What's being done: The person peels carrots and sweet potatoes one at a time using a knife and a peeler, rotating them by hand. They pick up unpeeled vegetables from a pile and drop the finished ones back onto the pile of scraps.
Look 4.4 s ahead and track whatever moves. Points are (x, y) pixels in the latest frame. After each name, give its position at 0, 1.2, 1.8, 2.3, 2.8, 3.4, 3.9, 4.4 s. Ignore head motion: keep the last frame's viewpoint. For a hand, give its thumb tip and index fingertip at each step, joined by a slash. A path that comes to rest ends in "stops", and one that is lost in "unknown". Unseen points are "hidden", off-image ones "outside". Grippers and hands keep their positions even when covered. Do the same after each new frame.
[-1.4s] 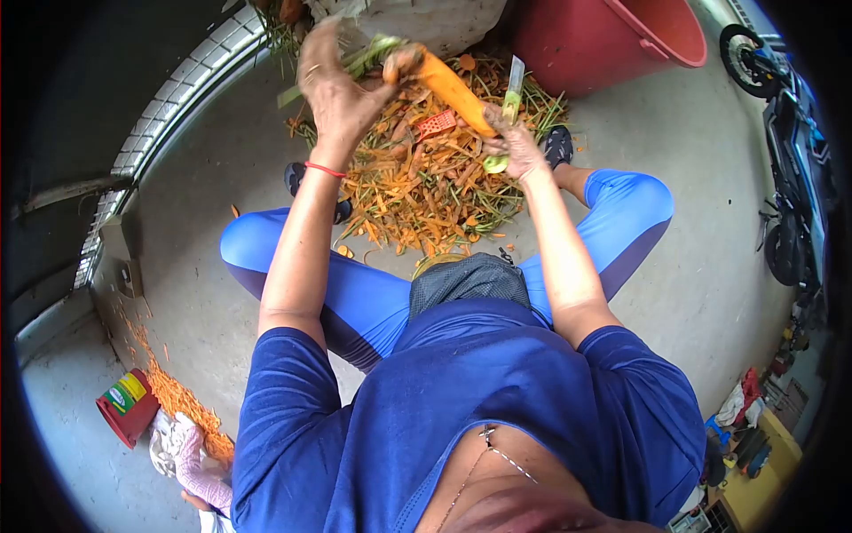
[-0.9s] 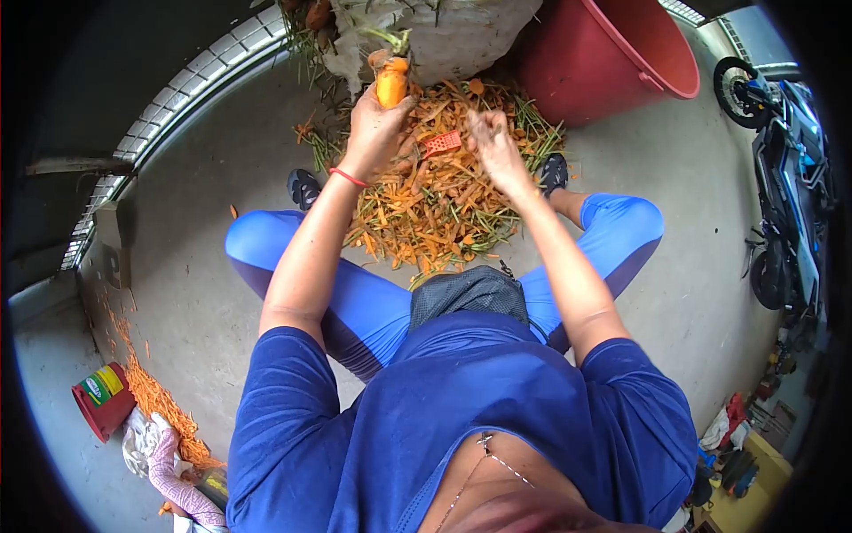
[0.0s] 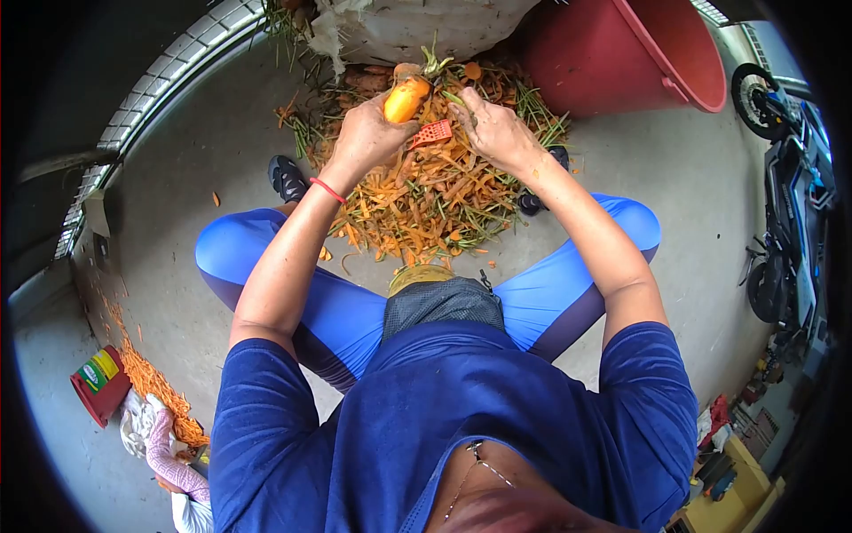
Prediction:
large peeled carrot: (405, 100) (380, 85) (402, 101) (379, 122) (389, 133) (389, 141) (385, 134) (399, 153)
green-handled knife: (453, 99) (441, 79) (448, 72) (428, 85) (498, 44) (480, 59) (423, 90) (480, 53)
left hand: (413, 122)/(399, 100) (388, 109)/(369, 87) (408, 127)/(395, 108) (399, 108)/(380, 101) (417, 123)/(413, 118) (413, 130)/(428, 130) (416, 122)/(418, 124) (431, 146)/(420, 138)
right hand: (457, 110)/(461, 94) (443, 86)/(451, 80) (461, 87)/(442, 69) (446, 98)/(426, 77) (475, 49)/(469, 39) (473, 62)/(466, 50) (433, 99)/(422, 85) (466, 57)/(458, 46)

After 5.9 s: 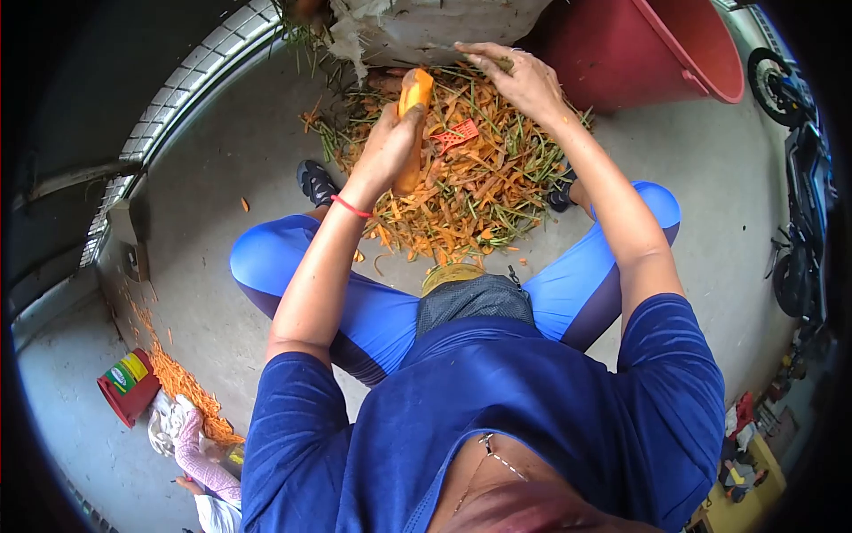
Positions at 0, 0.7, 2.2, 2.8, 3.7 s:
large peeled carrot: (411, 127) (414, 120) (407, 97) (408, 94) (413, 87)
green-handled knife: (485, 56) (445, 77) (435, 71) (486, 46) (496, 52)
left hand: (423, 114)/(414, 110) (434, 112)/(423, 104) (418, 114)/(391, 88) (418, 113)/(395, 91) (402, 122)/(395, 79)
right hand: (473, 61)/(462, 48) (455, 81)/(443, 70) (443, 84)/(432, 69) (476, 54)/(468, 41) (482, 54)/(478, 46)

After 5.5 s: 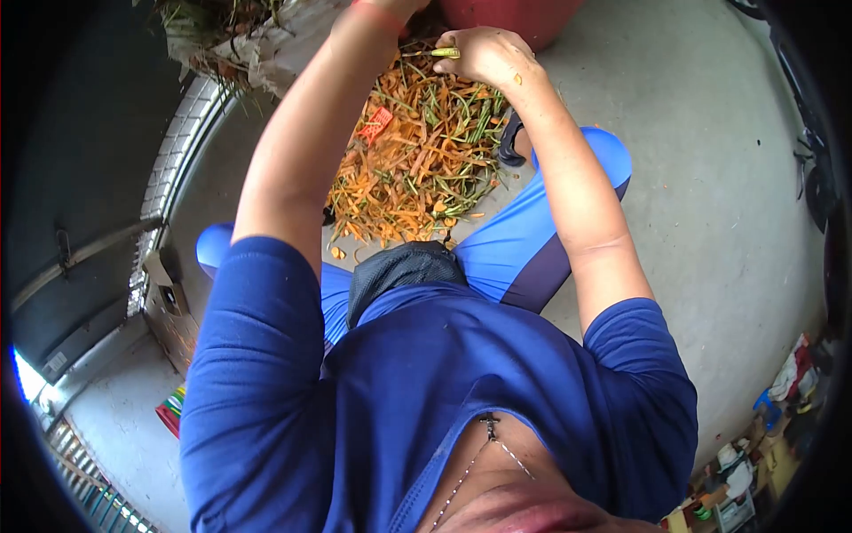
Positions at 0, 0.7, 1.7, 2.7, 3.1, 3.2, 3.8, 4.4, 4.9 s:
green-handled knife: (443, 53) hidden (368, 50) (362, 40) (366, 41) (366, 40) (365, 42) (363, 45) (358, 48)
orange plastic peeler: (375, 124) (366, 133) (342, 74) (341, 61) (338, 62) (335, 62) (332, 63) stops
dirty unpeeled carrot: hidden hidden hidden hidden (328, 131) (317, 132) (266, 130) (286, 136) (281, 130)
left hand: outside (370, 187)/(357, 180) (382, 222)/(387, 209) (414, 146)/(376, 157) (388, 154)/(366, 155) (380, 157)/(363, 152) (348, 190)/(341, 173) (353, 151)/(324, 145) (408, 178)/(381, 171)
right hand: (444, 69)/(448, 51) (366, 119)/(386, 107) (370, 51)/(365, 37) (377, 44)/(370, 29) (374, 42)/(366, 27) (371, 42)/(364, 27) (367, 41)/(361, 27) (366, 47)/(358, 33) (368, 51)/(359, 36)

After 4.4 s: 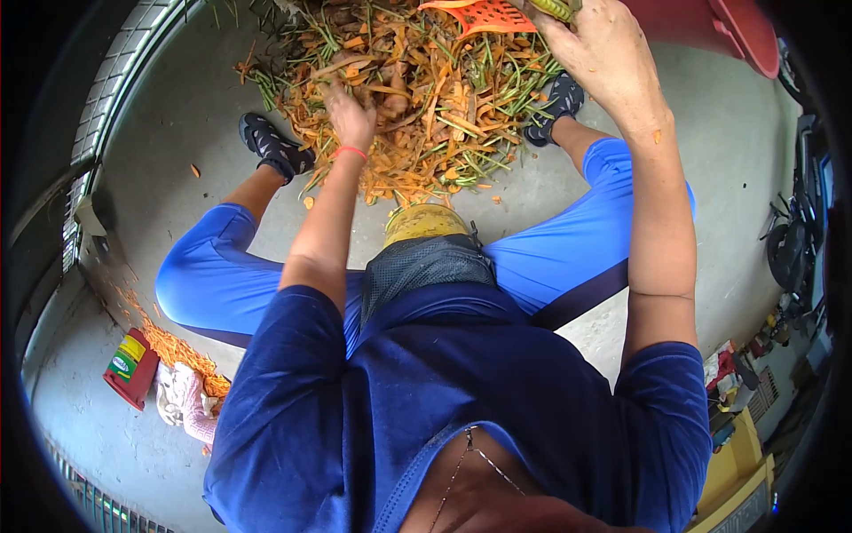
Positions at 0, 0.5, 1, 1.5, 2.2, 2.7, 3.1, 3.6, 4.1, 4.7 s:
green-handled knife: (549, 7) (536, 5) outside outside outside outside outside outside outside outside
orange plastic peeler: (487, 15) (490, 18) (494, 3) outside outside (354, 13) outside (348, 7) (361, 2) outside
short carrot: hidden hidden (436, 122) (347, 59) (323, 13) (309, 16) (353, 35) (320, 17) (326, 17) (286, 22)
left hand: (369, 95)/(330, 80) (431, 140)/(394, 122) (443, 135)/(413, 124) (323, 77)/(364, 63) (286, 26)/(325, 8) (276, 28)/(321, 15) (307, 32)/(358, 22) (282, 24)/(325, 9) (283, 29)/(329, 17) (262, 26)/(293, 6)
right hand: (551, 14)/outside (553, 21)/outside (558, 6)/outside outside outside outside outside outside outside outside

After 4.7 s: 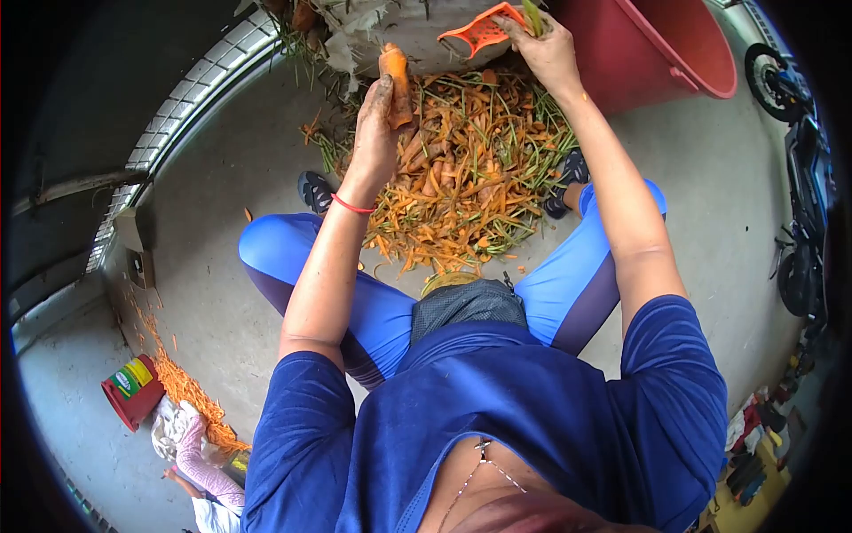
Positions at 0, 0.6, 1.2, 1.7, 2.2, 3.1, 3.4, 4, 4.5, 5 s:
green-handled knife: (532, 19) (505, 38) (508, 42) (524, 39) (494, 47) (499, 46) (568, 50) (508, 46) (500, 45) (567, 50)
orange plastic peeler: (482, 29) (448, 54) (446, 61) (459, 48) (437, 78) (443, 74) (523, 25) (453, 66) (443, 70) (529, 22)
short carrot: (395, 84) (385, 79) (398, 81) (413, 93) (411, 86) (416, 84) (418, 93) (421, 89) (404, 84) (420, 93)
left hand: (385, 80)/(397, 75) (418, 83)/(397, 79) (378, 80)/(401, 74) (390, 91)/(418, 86) (386, 91)/(408, 85) (391, 88)/(413, 83) (394, 85)/(424, 89) (397, 88)/(427, 91) (382, 83)/(405, 79) (394, 88)/(421, 91)
right hand: (502, 12)/(513, 16) (470, 46)/(469, 39) (466, 47)/(466, 49) (492, 21)/(506, 35) (452, 60)/(457, 67) (459, 55)/(465, 61) (540, 3)/(551, 20) (474, 44)/(479, 48) (460, 51)/(460, 55) (540, 8)/(545, 18)

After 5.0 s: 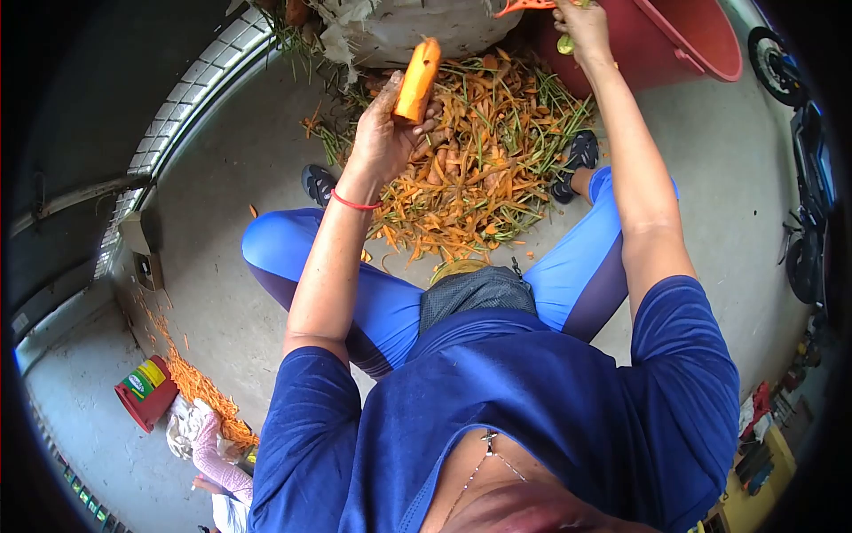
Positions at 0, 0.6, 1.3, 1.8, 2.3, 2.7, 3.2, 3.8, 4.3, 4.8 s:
green-handled knife: (568, 32) (498, 31) (503, 23) (541, 42) (490, 26) (524, 14) (493, 27) (485, 24) (488, 25) (556, 31)
orange plastic peeler: (527, 5) (442, 61) (442, 47) (483, 18) (436, 61) (458, 23) (439, 59) (431, 59) (432, 60) (507, 3)
short carrot: (418, 81) (414, 73) (411, 79) (421, 85) (410, 75) (401, 78) (412, 74) (406, 73) stops
left hand: (391, 78)/(419, 79) (389, 77)/(410, 69) (384, 77)/(410, 73) (393, 78)/(422, 76) (382, 77)/(405, 71) (376, 69)/(404, 67) (386, 75)/(405, 67) (377, 77)/(400, 70) (377, 72)/(393, 62) (375, 67)/(405, 61)
right hand: outside/(543, 1) (456, 42)/(459, 48) (459, 28)/(462, 33) (512, 1)/(521, 12) (448, 41)/(458, 49) (486, 0)/(502, 17) (451, 43)/(454, 47) (444, 38)/(454, 44) (445, 37)/(451, 42) outside

